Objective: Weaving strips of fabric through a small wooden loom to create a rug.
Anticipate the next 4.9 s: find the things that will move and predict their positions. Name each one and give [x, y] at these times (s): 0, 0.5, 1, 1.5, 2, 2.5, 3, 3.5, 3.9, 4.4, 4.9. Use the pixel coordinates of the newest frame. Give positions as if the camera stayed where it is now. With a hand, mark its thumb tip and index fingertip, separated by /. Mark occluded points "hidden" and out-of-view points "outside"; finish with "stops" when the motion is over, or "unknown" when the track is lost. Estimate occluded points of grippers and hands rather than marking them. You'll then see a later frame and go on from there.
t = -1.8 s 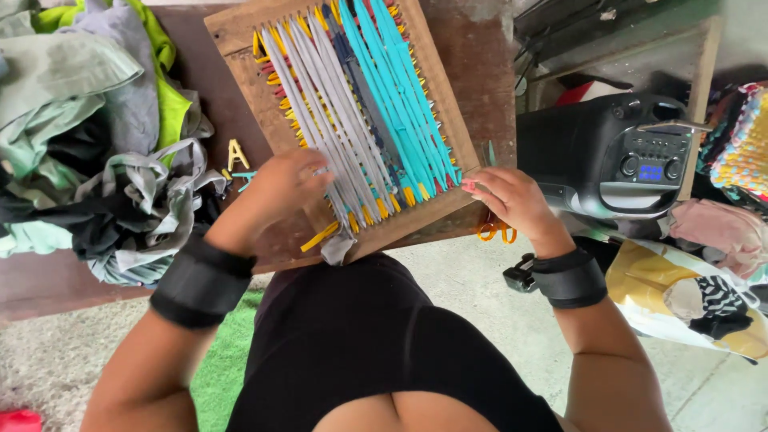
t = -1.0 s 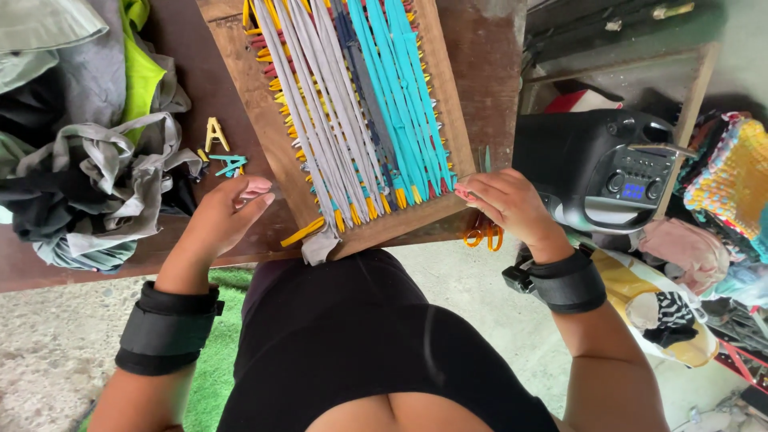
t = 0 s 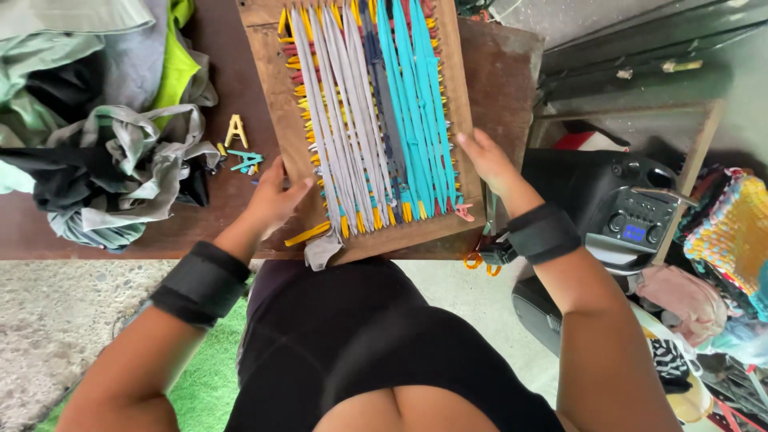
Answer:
wooden loom with fabric strips: [366, 114] [399, 122] [395, 144] [395, 131] [441, 131] [399, 125] [396, 116] [374, 114] [374, 118] [363, 121] [363, 121]
yellow and black woven mat: hidden hidden hidden hidden [322, 105] [82, 11] [51, 59] stops
teal clothespin: [246, 161] [246, 161] [246, 161] [246, 161] [246, 161] [246, 161] [246, 161] [246, 161] [246, 161] [255, 169] [396, 225]
left hand: [310, 181]/[299, 157] [318, 186]/[294, 141] [312, 188]/[294, 144] [287, 158]/[296, 136] [309, 106]/[302, 90] [22, 7]/outside [185, 158]/[139, 97] [274, 217]/[271, 179] [265, 211]/[277, 184] [245, 180]/[243, 158] [390, 225]/[390, 212]
right hand: [460, 134]/[453, 127] [478, 163]/[474, 154] [463, 189]/[463, 184] [471, 170]/[460, 167] [504, 186]/[493, 172] [472, 161]/[458, 155] [459, 150]/[457, 151] [459, 210]/[461, 190] [445, 232]/[444, 209] [444, 243]/[446, 217] [389, 263]/[398, 243]

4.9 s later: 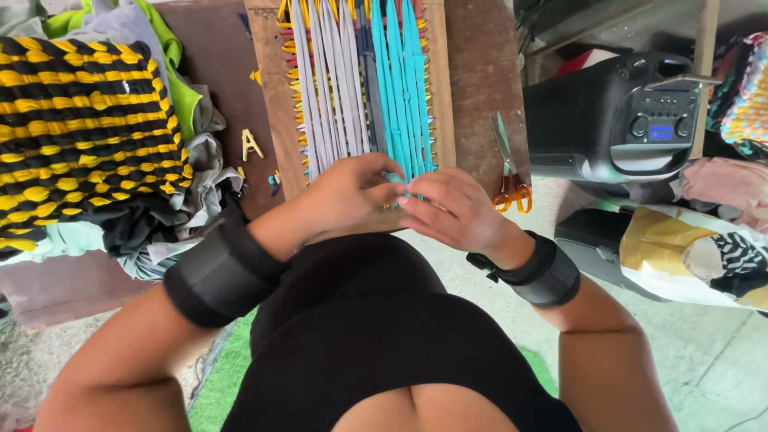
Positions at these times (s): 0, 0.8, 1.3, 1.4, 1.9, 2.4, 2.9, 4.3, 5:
teal clothespin: [400, 186] [424, 209] [416, 204] stops
turquoise fabric strip: [418, 90] [418, 90] [418, 90] [418, 90] [418, 90] [418, 90] [407, 48] [433, 172] [470, 60]
left hand: [398, 189]/[395, 178] [314, 204]/[315, 159] [285, 225]/[288, 172] [286, 224]/[289, 172] [286, 222]/[288, 173] [289, 227]/[287, 177] [293, 227]/[288, 178] [400, 194]/[416, 182] [401, 165]/[412, 148]
right hand: [405, 224]/[407, 203] [422, 229]/[425, 205] [414, 218]/[417, 197] [414, 218]/[417, 197] [467, 88]/[466, 75] [399, 19]/[389, 18] [394, 11]/[395, 7] [416, 178]/[406, 169] [415, 47]/[415, 31]

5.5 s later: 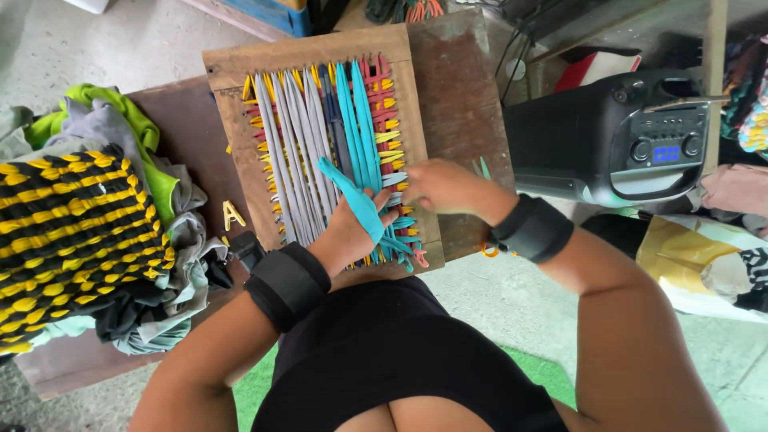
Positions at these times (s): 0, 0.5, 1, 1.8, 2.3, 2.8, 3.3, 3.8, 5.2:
turquoise fabric strip: [358, 202] [362, 212] [383, 223] [407, 243] [387, 245] [387, 248] [383, 252] [386, 244] [396, 210]
left hand: [394, 219]/[390, 200] [387, 222]/[389, 204] [395, 234]/[396, 231] [385, 217]/[391, 207] [376, 242]/[381, 239] [373, 246]/[378, 242] [370, 248]/[377, 244] [368, 245]/[374, 241] [387, 199]/[380, 194]
right hand: [421, 205]/[405, 202] [421, 216]/[395, 201] [387, 193]/[378, 185] [432, 233]/[428, 219] [395, 219]/[391, 214] [410, 236]/[406, 225] [395, 220]/[398, 219] [399, 220]/[398, 210] [403, 220]/[404, 197]

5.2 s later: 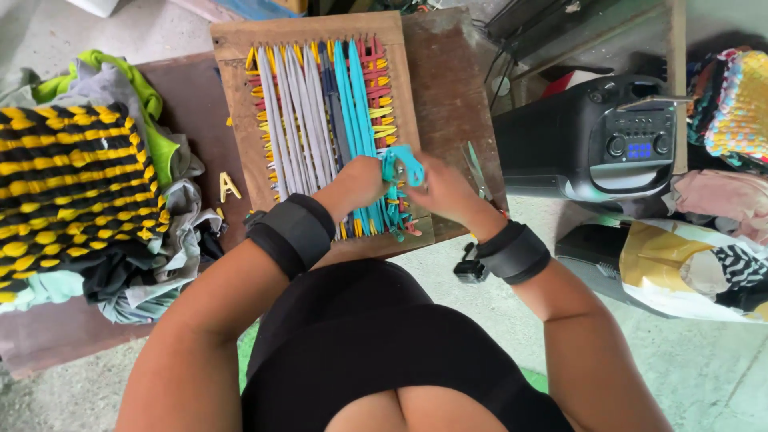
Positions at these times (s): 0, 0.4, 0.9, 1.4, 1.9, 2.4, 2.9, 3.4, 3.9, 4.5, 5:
turquoise fabric strip: [402, 166] [391, 153] [392, 145] [449, 132] [388, 140] [392, 182] [388, 172] [400, 161] [426, 137] [389, 181] [401, 205]
left hand: [389, 184]/[381, 181] [386, 156]/[377, 158] [381, 147]/[389, 152] [427, 122]/[437, 113] [398, 167]/[390, 167] [381, 184]/[397, 183] [372, 165]/[380, 164] [405, 147]/[406, 160] [427, 149]/[414, 111] [389, 204]/[389, 203] [388, 220]/[387, 220]
right hand: [404, 196]/[406, 174] [402, 208]/[401, 194] [410, 189]/[414, 180] [427, 191]/[421, 186] [396, 163]/[373, 147] [399, 196]/[383, 183] [410, 189]/[404, 186] [416, 195]/[411, 186] [441, 105]/[437, 101] [404, 159]/[394, 153] [403, 183]/[399, 179]

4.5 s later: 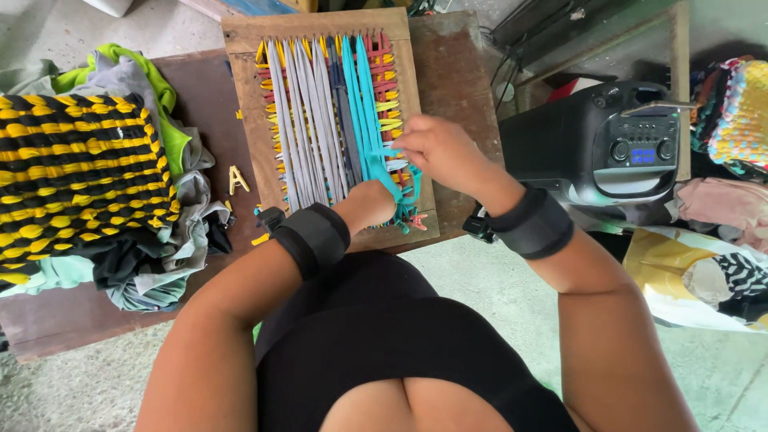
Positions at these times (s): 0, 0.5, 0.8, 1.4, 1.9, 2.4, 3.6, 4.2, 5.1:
turquoise fabric strip: [390, 178] [401, 205] [409, 209] [410, 203] [398, 174] [415, 114] [399, 116] [396, 117] [395, 140]
left hand: [389, 203]/[389, 202] [388, 218]/[387, 219] [389, 220]/[391, 220] [396, 212]/[389, 218] [401, 198]/[381, 215] [396, 205]/[398, 188] [399, 160]/[389, 153] [393, 143]/[386, 138] [380, 157]/[373, 148]
right hand: [406, 154]/[396, 148] [404, 181]/[401, 177] [402, 181]/[399, 172] [400, 179]/[395, 173] [392, 158]/[393, 148] [415, 47]/[409, 45] [392, 110]/[395, 103] [411, 193]/[410, 180] [412, 172]/[410, 164]

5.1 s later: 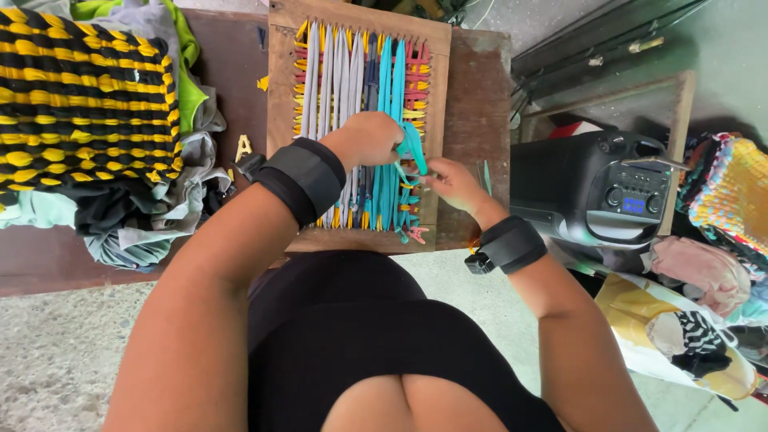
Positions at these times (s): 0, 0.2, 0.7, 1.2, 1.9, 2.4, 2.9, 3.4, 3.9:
turquoise fabric strip: [412, 146] [409, 146] [435, 141] [443, 125] [419, 149] [410, 191] [409, 193] [405, 185] [412, 141]
left hand: [394, 160]/[389, 150] [386, 151]/[383, 138] [429, 159]/[423, 154] [446, 145]/[438, 134] [422, 172]/[413, 170] [395, 206]/[394, 206] [392, 209]/[391, 207] [403, 201]/[387, 214] [390, 204]/[404, 178]
right hand: [421, 181]/[420, 173] [421, 181]/[414, 171] [443, 147]/[440, 136] [450, 117]/[453, 104] [431, 140]/[420, 127] [407, 175]/[405, 171] [403, 172]/[406, 162] [411, 163]/[405, 159] [419, 121]/[419, 109]

